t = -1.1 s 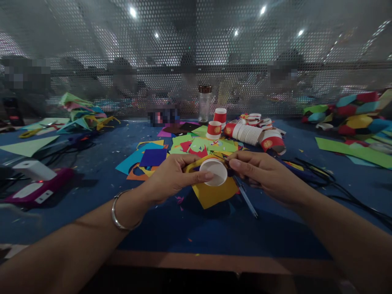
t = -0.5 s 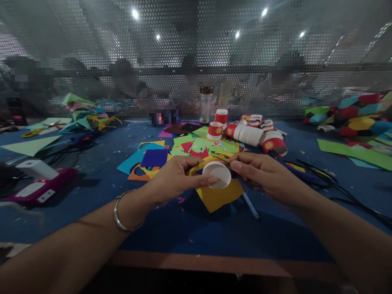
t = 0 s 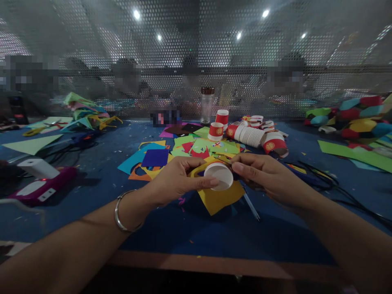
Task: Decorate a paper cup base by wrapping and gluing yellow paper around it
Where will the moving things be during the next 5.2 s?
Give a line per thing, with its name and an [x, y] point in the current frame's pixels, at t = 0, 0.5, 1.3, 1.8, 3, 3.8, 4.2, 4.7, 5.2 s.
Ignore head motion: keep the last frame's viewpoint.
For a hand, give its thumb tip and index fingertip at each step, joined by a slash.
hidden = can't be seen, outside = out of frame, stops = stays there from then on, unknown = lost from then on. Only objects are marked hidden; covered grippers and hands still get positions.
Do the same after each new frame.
yellow paper sheet: [219, 193] [223, 193] [212, 186] [210, 183] [204, 180] [201, 179] [200, 178] stops
left hand: [222, 183]/[219, 178] [221, 193]/[219, 180] [217, 188]/[221, 171] [215, 181]/[217, 170] [212, 177]/[200, 178] [211, 177]/[205, 176] [213, 179]/[204, 172] stops
right hand: [229, 163]/[230, 178] [229, 162]/[231, 178] [233, 159]/[236, 176] [234, 156]/[243, 174] [231, 160]/[239, 175] [231, 163]/[236, 177] [230, 165]/[236, 179] stops

